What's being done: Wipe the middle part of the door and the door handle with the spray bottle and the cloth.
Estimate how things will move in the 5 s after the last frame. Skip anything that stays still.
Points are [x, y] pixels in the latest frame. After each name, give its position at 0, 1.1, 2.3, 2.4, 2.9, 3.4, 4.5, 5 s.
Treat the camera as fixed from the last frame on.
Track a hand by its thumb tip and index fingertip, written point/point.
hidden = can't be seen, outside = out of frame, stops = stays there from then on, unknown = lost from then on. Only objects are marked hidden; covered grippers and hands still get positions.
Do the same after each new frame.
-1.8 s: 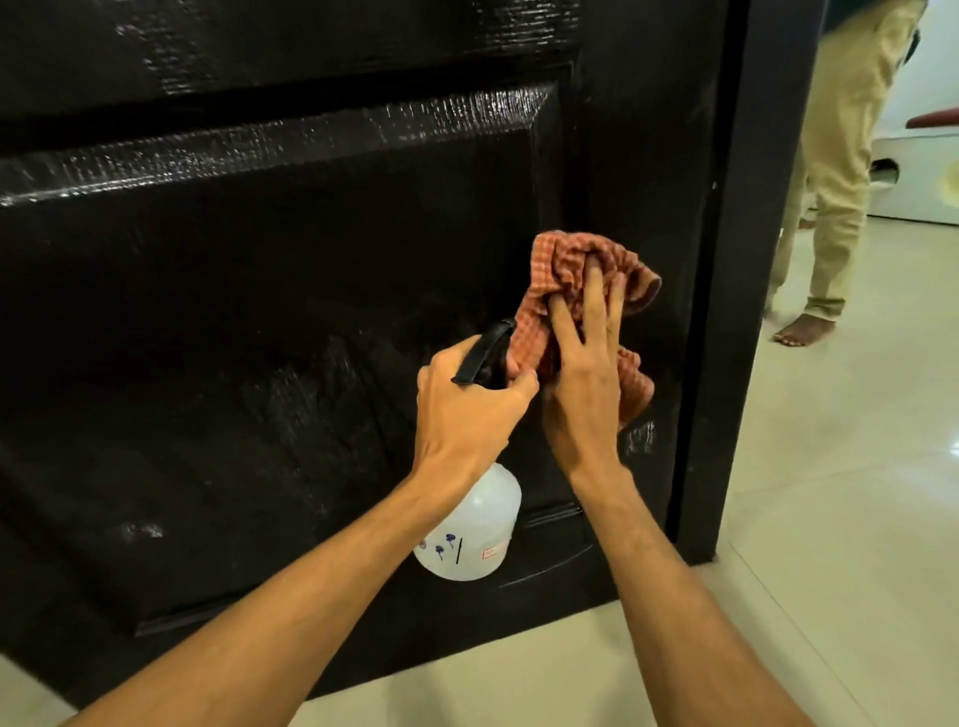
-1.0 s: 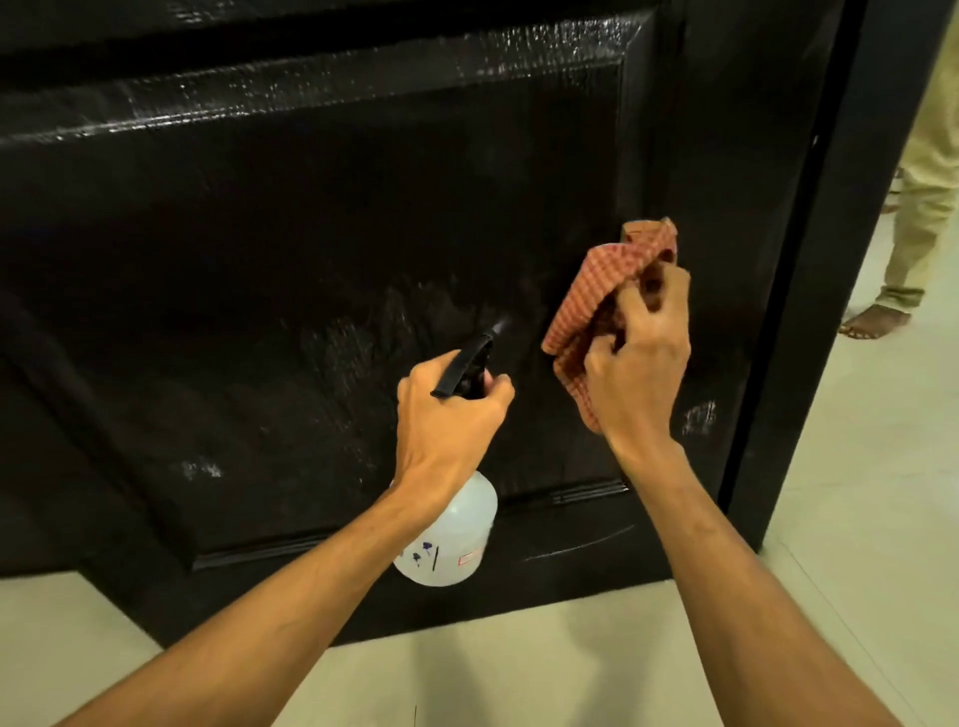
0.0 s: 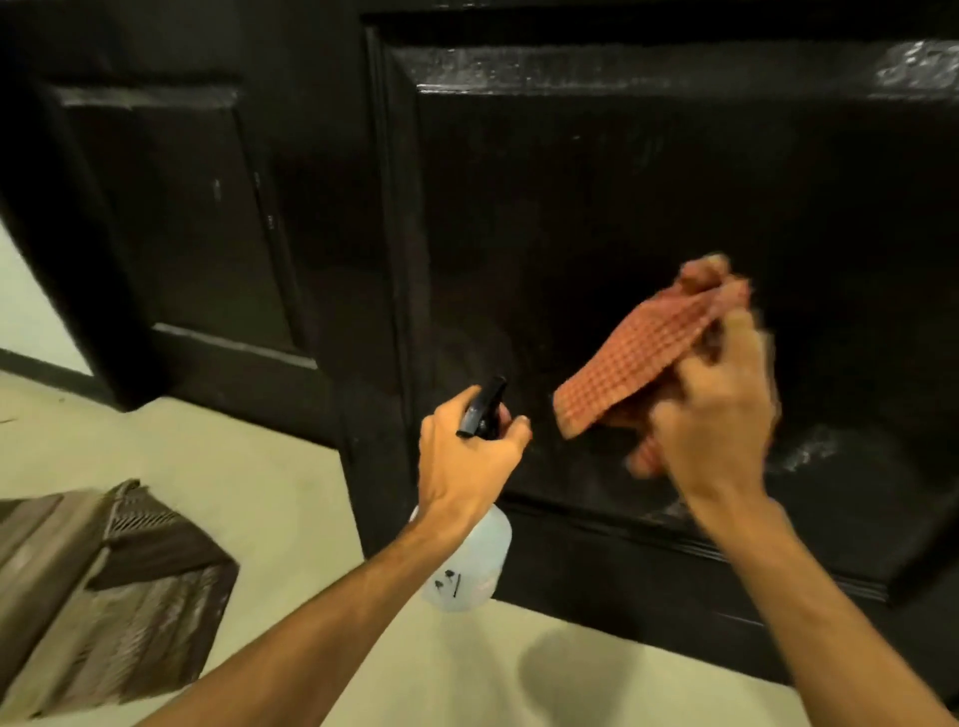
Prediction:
white spray bottle with black trigger: [469, 540] [329, 559] [362, 587] [368, 593] [449, 598] [543, 609] [631, 629] [614, 637]
red-orange checkered cloth: [652, 357] [373, 366] [445, 500] [461, 473] [542, 451] [658, 465] [782, 527] [771, 538]
left hand: [520, 414]/[507, 426] [361, 439]/[350, 444] [405, 462]/[391, 465] [411, 471]/[400, 476] [503, 476]/[490, 480] [603, 501]/[597, 506] [704, 520]/[698, 524] [705, 533]/[659, 502]
right hand: [684, 385]/[675, 359] [435, 426]/[366, 344] [488, 506]/[457, 476] [506, 485]/[468, 457] [567, 473]/[550, 455] [687, 501]/[674, 466] [794, 556]/[812, 496] [759, 556]/[805, 517]

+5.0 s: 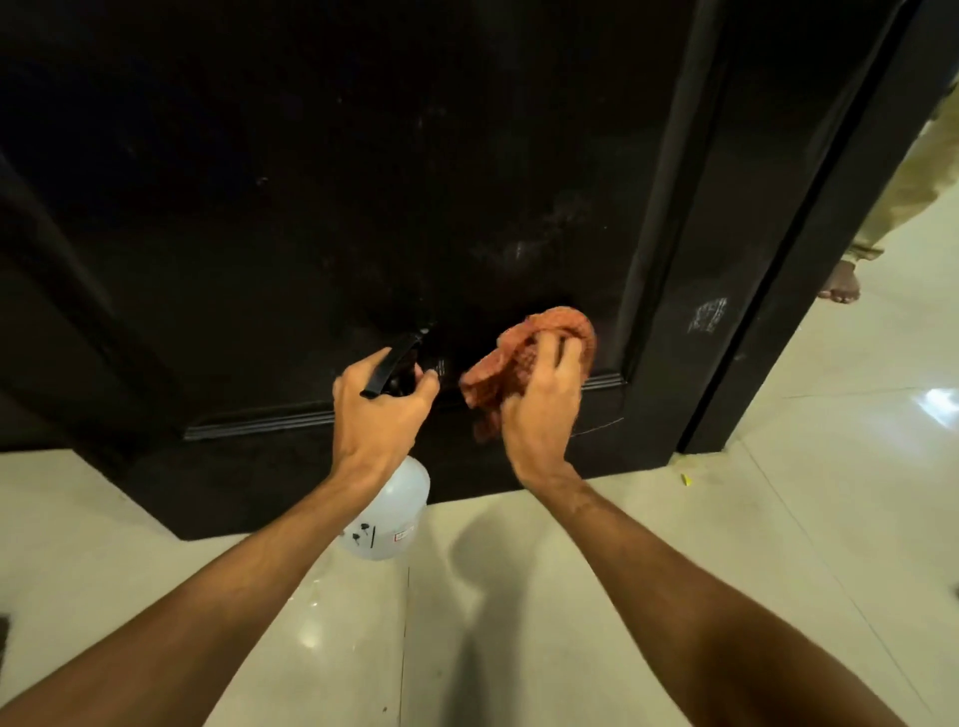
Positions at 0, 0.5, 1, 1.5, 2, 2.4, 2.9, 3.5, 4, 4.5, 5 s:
white spray bottle with black trigger: [390, 495] [397, 508] [487, 468] [503, 399] [506, 396] [556, 404] [593, 415] [573, 445] [543, 492] [476, 541] [442, 544]
red-orange checkered cloth: [523, 363] [615, 375] [625, 310] [535, 296] [594, 287] [644, 295] [739, 251] [724, 323] [687, 325] [582, 434] [553, 430]
left hand: [443, 372]/[417, 363] [449, 393]/[440, 400] [547, 362]/[532, 368] [577, 246]/[548, 248] [562, 262]/[556, 268] [620, 292]/[613, 298] [674, 313]/[664, 324] [636, 349]/[628, 356] [596, 401]/[586, 412] [530, 447]/[518, 456] [488, 453]/[479, 461]
right hand: [519, 381]/[542, 335] [586, 390]/[639, 351] [624, 337]/[654, 288] [522, 341]/[506, 291] [586, 312]/[582, 267] [614, 324]/[644, 269] [690, 271]/[740, 244] [686, 345]/[710, 311] [667, 365]/[685, 321] [588, 462]/[617, 415] [529, 458]/[567, 421]

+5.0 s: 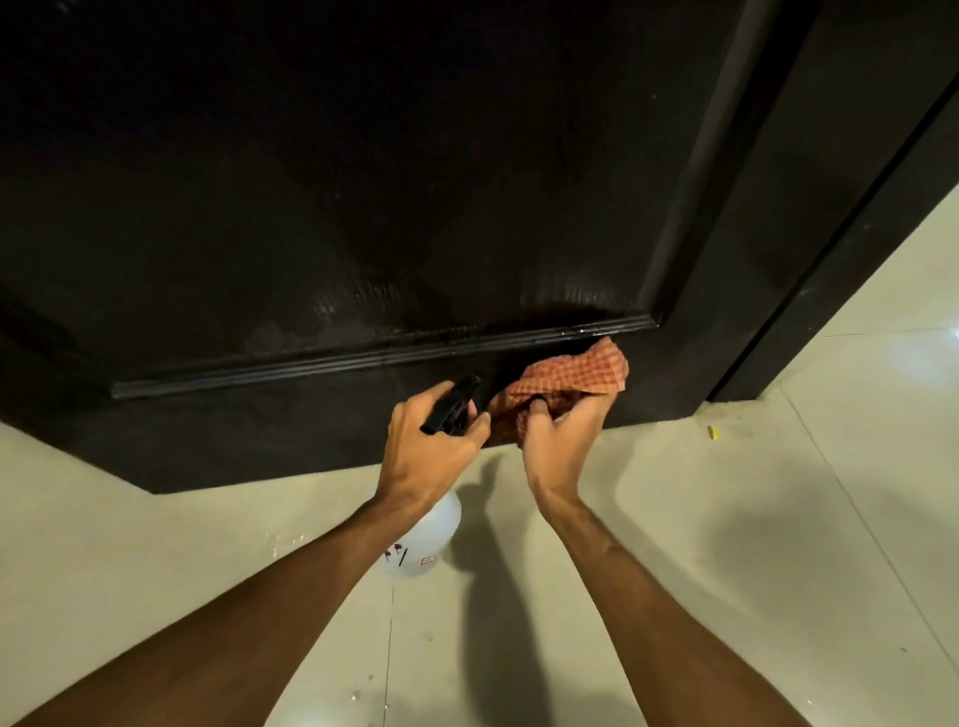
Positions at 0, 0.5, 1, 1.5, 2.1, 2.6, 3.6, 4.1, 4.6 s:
white spray bottle with black trigger: [424, 522] [350, 550] [238, 611] [156, 634] [87, 649] [2, 659] [237, 580] [330, 548] [419, 520]
red-orange checkered cloth: [562, 382] [478, 425] [364, 405] [230, 441] [85, 478] [66, 465] [487, 381] [428, 377] [528, 359]
left hand: [482, 413]/[470, 423] [403, 432]/[387, 448] [272, 471]/[261, 479] [177, 496]/[168, 506] [76, 510]/[69, 508] outside [291, 418]/[272, 438] [386, 407]/[371, 412] [485, 388]/[471, 399]
right hand: [533, 415]/[579, 370] [472, 433]/[520, 398] [376, 443]/[358, 407] [285, 456]/[247, 437] [151, 490]/[99, 471] [118, 473]/[67, 449] [508, 397]/[510, 353] [439, 389]/[438, 336] [515, 397]/[526, 344]

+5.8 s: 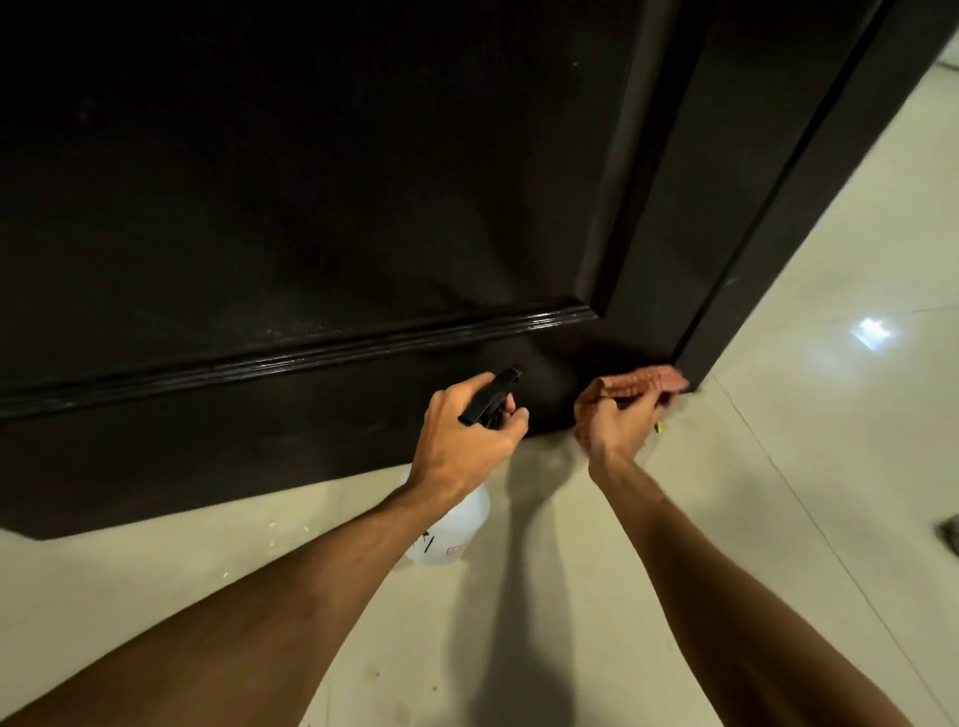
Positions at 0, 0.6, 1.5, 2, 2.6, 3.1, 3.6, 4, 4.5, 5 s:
white spray bottle with black trigger: [453, 514] [235, 627] outside outside outside hidden hidden hidden hidden outside
red-orange checkered cloth: [623, 396] [396, 434] outside outside outside outside outside hidden outside outside
left hand: [523, 410]/[510, 418] [291, 476]/[271, 494] outside outside outside unknown
right hand: [605, 398]/[650, 375] [399, 463]/[411, 417] [11, 449]/outside outside outside outside outside unknown

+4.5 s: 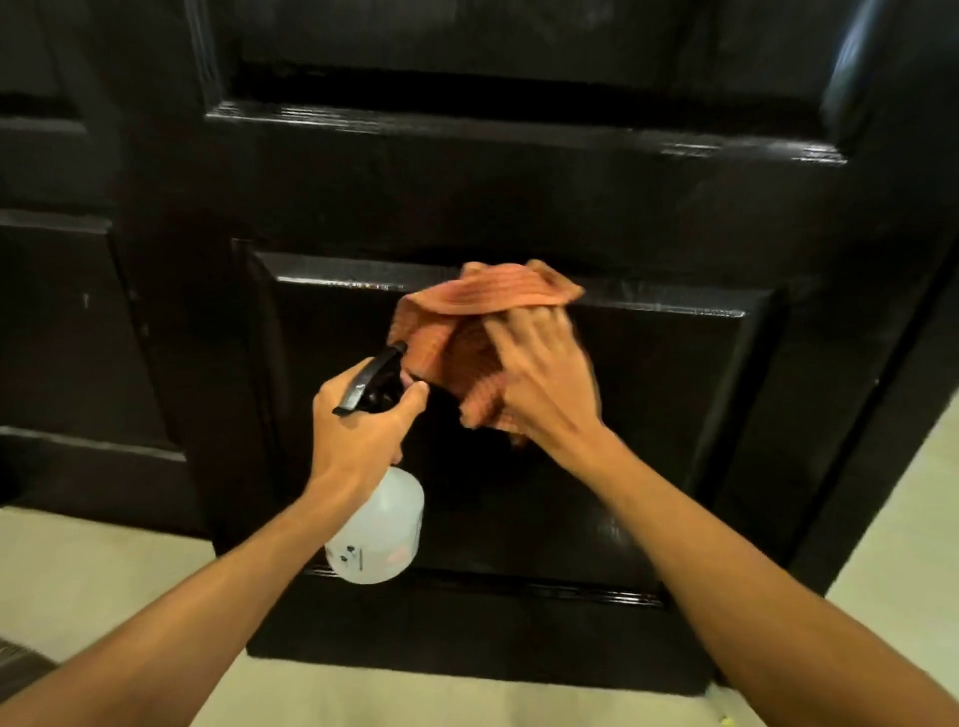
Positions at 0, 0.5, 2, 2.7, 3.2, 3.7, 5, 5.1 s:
white spray bottle with black trigger: [376, 510] [520, 488] [513, 595] [649, 514] [675, 550] [399, 546] outside outside
red-orange checkered cloth: [479, 333] [642, 332] [652, 495] [719, 407] [781, 503] [550, 455] outside outside
left hand: [420, 388]/[411, 393] [576, 369]/[565, 375] [571, 494]/[561, 494] [713, 413]/[705, 417] [743, 452]/[734, 459] [452, 430]/[444, 439] outside outside
right hand: [491, 366]/[499, 307] [621, 363]/[635, 316] [630, 532]/[633, 522] [703, 442]/[710, 394] [711, 520]/[746, 516] [490, 488]/[514, 438] outside outside

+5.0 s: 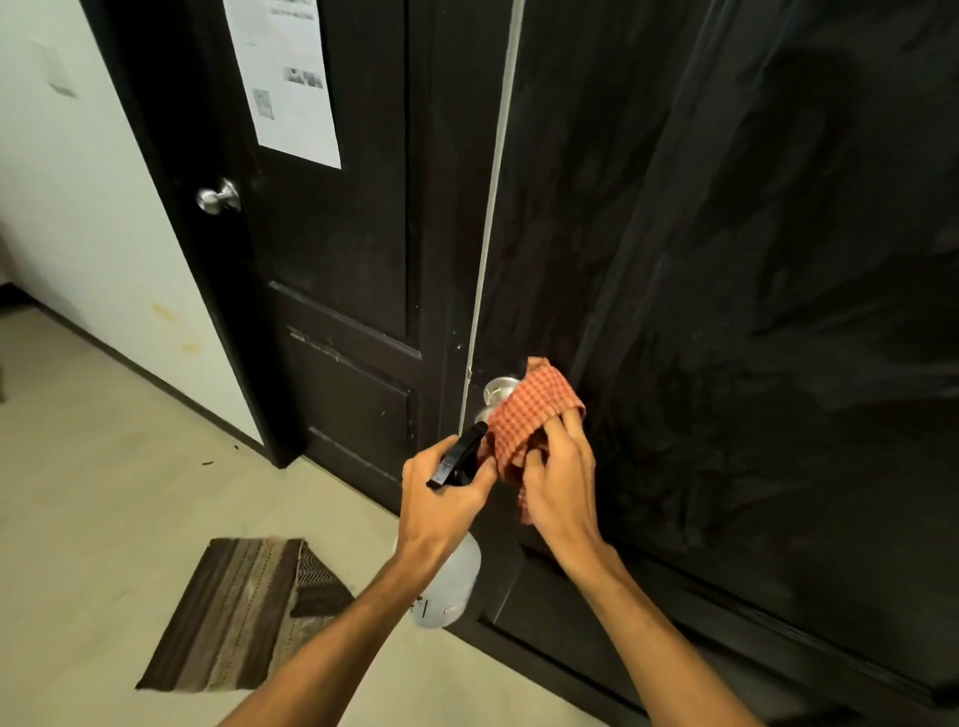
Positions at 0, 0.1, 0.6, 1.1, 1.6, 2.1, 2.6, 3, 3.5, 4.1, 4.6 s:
white spray bottle with black trigger: [447, 570] [449, 563] [410, 523] [359, 490] [372, 486] [367, 494] [367, 496] [353, 496] [333, 489] [337, 492] [345, 494]
red-orange checkered cloth: [529, 420] [529, 418] [518, 448] [483, 395] [519, 432] [512, 393] [507, 431] [516, 423] [469, 399] [478, 449] [472, 405]
left hand: [500, 458]/[483, 449] [491, 461]/[489, 456] [466, 416]/[441, 405] [430, 404]/[420, 392] [441, 411]/[433, 405] [439, 409]/[429, 400] [439, 411]/[430, 401] [420, 404]/[404, 391] [403, 405]/[389, 405] [407, 410]/[394, 398] [417, 409]/[406, 404]
right hand: [541, 450]/[534, 398] [530, 459]/[526, 410] [531, 455]/[536, 414] [479, 396]/[481, 385] [539, 435]/[543, 407] [481, 412]/[477, 387] [529, 437]/[552, 403] [527, 423]/[540, 392] [465, 407]/[470, 376] [529, 444]/[504, 424] [459, 397]/[473, 383]

